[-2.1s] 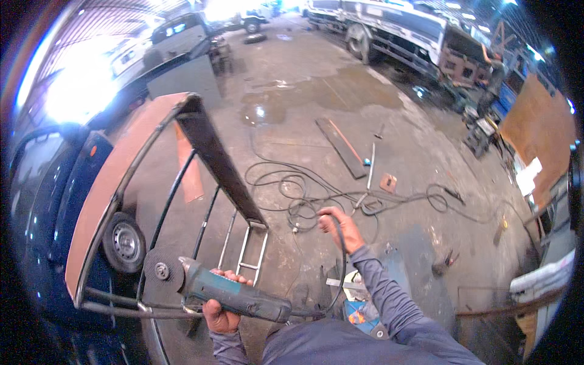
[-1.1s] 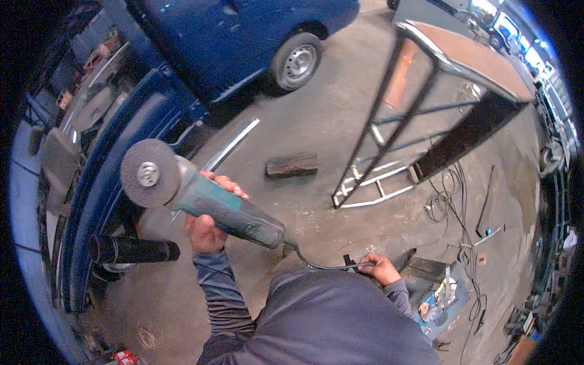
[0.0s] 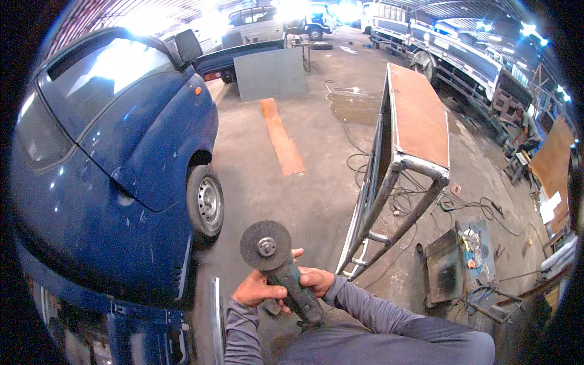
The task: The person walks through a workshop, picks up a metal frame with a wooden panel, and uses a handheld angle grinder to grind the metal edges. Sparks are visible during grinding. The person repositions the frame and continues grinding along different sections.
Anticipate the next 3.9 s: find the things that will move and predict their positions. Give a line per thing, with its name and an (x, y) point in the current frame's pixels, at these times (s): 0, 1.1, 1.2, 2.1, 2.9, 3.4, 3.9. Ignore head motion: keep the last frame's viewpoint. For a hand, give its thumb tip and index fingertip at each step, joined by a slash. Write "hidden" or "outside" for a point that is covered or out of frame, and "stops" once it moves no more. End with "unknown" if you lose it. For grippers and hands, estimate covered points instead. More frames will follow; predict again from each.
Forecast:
teal angle grinder with cord: (284, 274) (377, 328) (382, 339) (334, 324) (320, 320) (316, 311) (340, 306)
left hand: (287, 294)/(294, 253) (321, 353)/(346, 322) (323, 364)/(352, 330) (272, 318)/(324, 297) (283, 304)/(298, 308) (272, 297)/(300, 297) (317, 249)/(338, 252)
right hand: (303, 277)/(274, 285) (378, 348)/(388, 298) (391, 359)/(403, 310) (312, 326)/(367, 312) (305, 311)/(317, 306) (293, 295)/(326, 297) (326, 298)/(345, 298)

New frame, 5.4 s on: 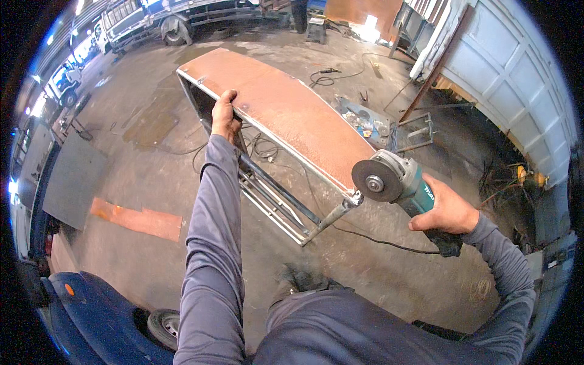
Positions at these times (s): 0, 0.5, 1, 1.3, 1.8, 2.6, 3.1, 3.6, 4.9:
teal angle grinder with cord: (412, 198) (410, 198) (411, 199) (410, 199) (407, 196) (404, 194) (410, 192) (412, 193) (407, 186)

